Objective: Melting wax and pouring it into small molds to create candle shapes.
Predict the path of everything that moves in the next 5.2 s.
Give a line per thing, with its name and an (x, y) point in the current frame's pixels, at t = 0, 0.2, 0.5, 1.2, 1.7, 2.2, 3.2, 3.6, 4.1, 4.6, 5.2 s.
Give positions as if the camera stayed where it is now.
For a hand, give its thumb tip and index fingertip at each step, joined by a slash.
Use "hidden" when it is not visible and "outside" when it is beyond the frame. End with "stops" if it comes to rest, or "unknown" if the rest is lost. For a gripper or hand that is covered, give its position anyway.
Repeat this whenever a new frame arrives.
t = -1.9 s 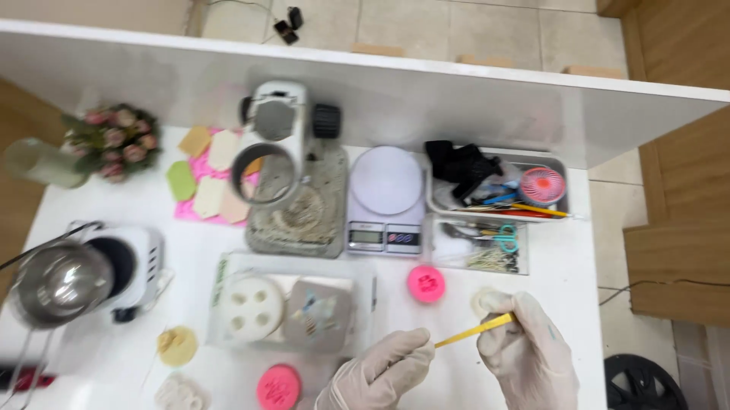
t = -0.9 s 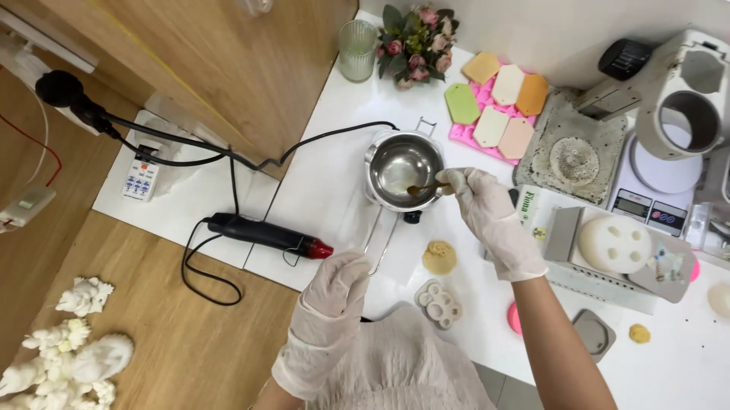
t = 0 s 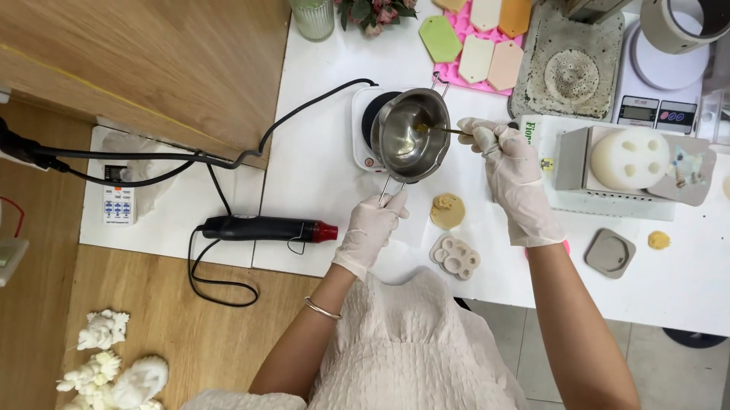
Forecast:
small gold spoon: (447, 131) (452, 136) (448, 148) (460, 146) (484, 174) (477, 174) (456, 210) (500, 257) (486, 266) (476, 264) (509, 237)
steel melting pot with wire handle: (411, 134) (412, 136) (416, 136) (424, 141) (446, 162) (443, 161) (415, 167) (402, 132) stops
left hand: (406, 195)/(404, 217) (402, 203)/(402, 220) (403, 203)/(399, 215) (398, 210)/(397, 216) (401, 227)/(397, 223) (409, 229)/(398, 241) (383, 232)/(377, 245) (387, 195)/(386, 213) (392, 190)/(386, 212) (391, 192)/(386, 213) (380, 208)/(382, 205)
right hand: (480, 133)/(469, 129) (488, 130)/(473, 132) (493, 140)/(473, 145) (499, 146)/(482, 147) (527, 180)/(509, 177) (529, 186)/(507, 180) (512, 221)/(485, 218) (552, 272)/(526, 267) (533, 277)/(510, 272) (506, 279)/(497, 270) (577, 255)/(545, 250)

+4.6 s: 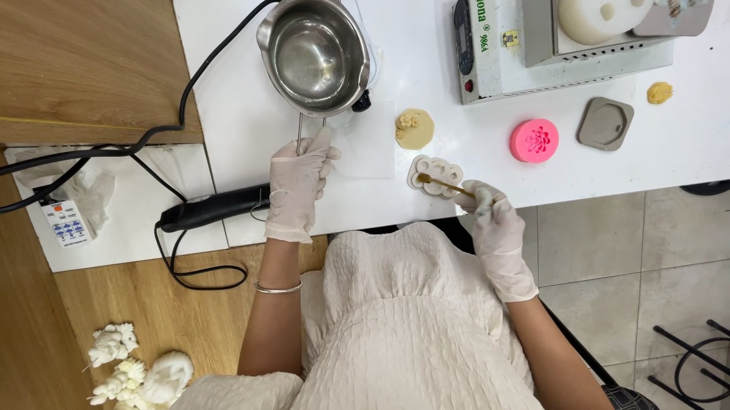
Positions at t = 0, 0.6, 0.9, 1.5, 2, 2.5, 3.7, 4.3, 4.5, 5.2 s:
small gold spoon: (447, 186) (463, 150) (368, 51) (377, 86) (376, 59) (380, 45) (355, 56) stops
steel melting pot with wire handle: (315, 57) (319, 56) (334, 63) (336, 57) (338, 61) (333, 52) (318, 49) stops
left hand: (329, 129)/(331, 154) (325, 150)/(327, 147) (331, 163)/(337, 148) (335, 147)/(332, 148) (335, 147)/(330, 158) (330, 143)/(330, 157) (329, 125)/(341, 149) (332, 129)/(344, 142) (317, 129)/(329, 125) (293, 133)/(312, 135)
right hand: (481, 193)/(472, 186) (544, 151)/(510, 154) (422, 37)/(404, 41) (432, 62)/(411, 75) (435, 45)/(410, 51) (440, 35)/(419, 41) (360, 105)/(370, 113) (366, 108)/(372, 115) (374, 105)/(363, 118) (375, 103)/(357, 116)

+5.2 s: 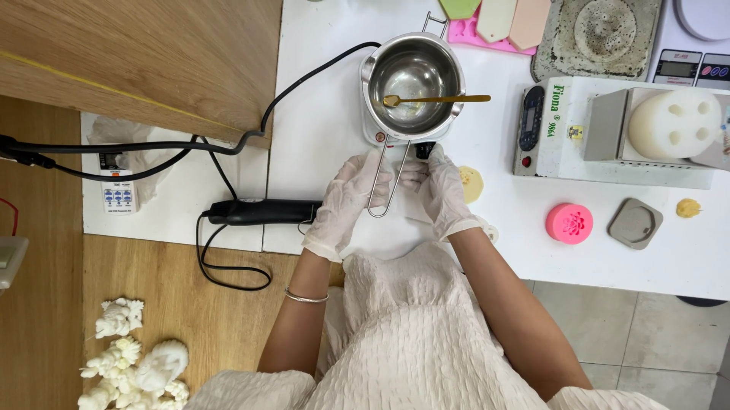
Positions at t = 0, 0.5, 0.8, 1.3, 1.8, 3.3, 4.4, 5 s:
small gold spoon: (437, 99) (437, 99) (437, 99) (455, 100) (469, 93) (467, 117) (501, 205) (486, 224)
steel melting pot with wire handle: (413, 87) (413, 87) (413, 87) (422, 92) (427, 99) (438, 97) (467, 177) (460, 197)
left hand: (375, 156)/(381, 161) (372, 158)/(378, 160) (383, 161)/(380, 159) (411, 162)/(413, 187) (411, 167)/(407, 191) (412, 165)/(402, 184) (400, 237)/(407, 227) (413, 246)/(396, 246)
right hand: (436, 144)/(415, 152) (433, 147)/(423, 155) (483, 108)/(480, 117) (493, 94)/(493, 102) (500, 115)/(504, 116) (503, 131)/(504, 128) (527, 233)/(531, 225) (509, 256)/(511, 248)

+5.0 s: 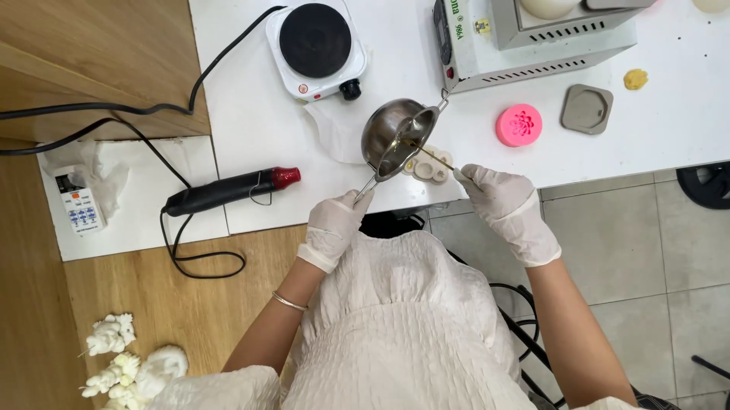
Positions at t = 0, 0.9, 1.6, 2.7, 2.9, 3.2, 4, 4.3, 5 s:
small gold spoon: (437, 159) (443, 163) (444, 163) (449, 167) (447, 173) (448, 175) (452, 166) (454, 166) (451, 151)
steel melting pot with wire handle: (399, 138) (411, 143) (416, 148) (427, 155) (427, 157) (429, 157) (428, 157) (429, 156) (397, 123)
left hand: (370, 199)/(357, 205) (371, 203)/(360, 205) (366, 204)/(357, 204) (366, 203)/(357, 204) (365, 204)/(355, 206) (365, 205)/(356, 206) (365, 205)/(356, 205) (364, 204)/(355, 204) (360, 183)/(356, 194)
right hand: (460, 180)/(462, 174) (460, 180)/(466, 182) (479, 174)/(479, 170) (487, 180)/(478, 159) (486, 185)/(483, 169) (488, 185)/(486, 173) (492, 179)/(484, 157) (493, 180)/(481, 157) (490, 174)/(496, 169)

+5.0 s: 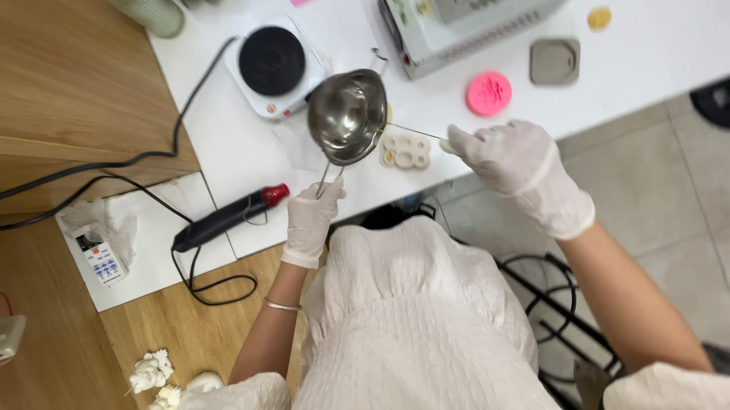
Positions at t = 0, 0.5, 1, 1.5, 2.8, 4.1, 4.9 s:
small gold spoon: (415, 131) (364, 46) (316, 36) (246, 66) hidden (242, 82) (242, 82)
steel melting pot with wire handle: (347, 115) (265, 57) (257, 54) (262, 45) stops
black heat gun with red nozzle: (230, 218) (230, 218) (230, 218) (230, 218) (209, 94) outside outside
left hand: (339, 180)/(340, 192) (284, 126)/(298, 143) (280, 119)/(301, 130) (231, 179)/(218, 161) (29, 291)/(92, 185) (298, 132)/(283, 147) (295, 131)/(278, 129)
right hand: (458, 145)/(464, 139) (422, 66)/(412, 66) (357, 58)/(359, 54) (264, 62)/(286, 66) (208, 258)/(151, 289) outside outside

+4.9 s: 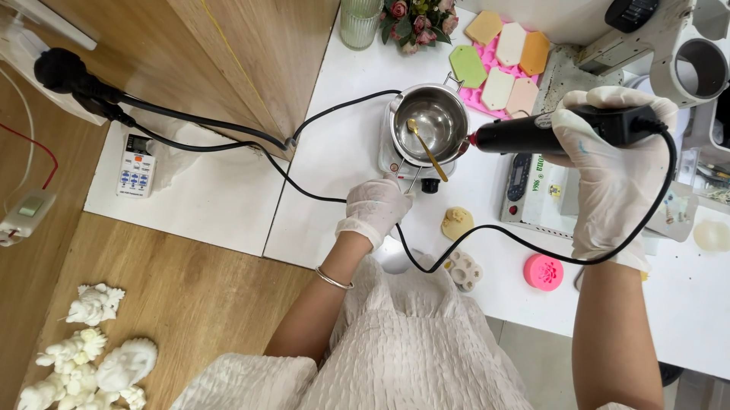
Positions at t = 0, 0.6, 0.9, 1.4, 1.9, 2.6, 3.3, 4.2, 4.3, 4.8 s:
black heat gun with red nozzle: (553, 132) (551, 127) (550, 125) (507, 85) (466, 78) (449, 77) (444, 69) (438, 66) (438, 66) (449, 71)
right hand: (557, 117)/(614, 102) (547, 113)/(612, 91) (550, 106)/(609, 84) (486, 74)/(539, 35) (437, 77)/(462, 30) (415, 74)/(443, 27) (410, 67)/(433, 13) (407, 83)/(437, 30) (407, 85)/(432, 34) (416, 85)/(439, 35)

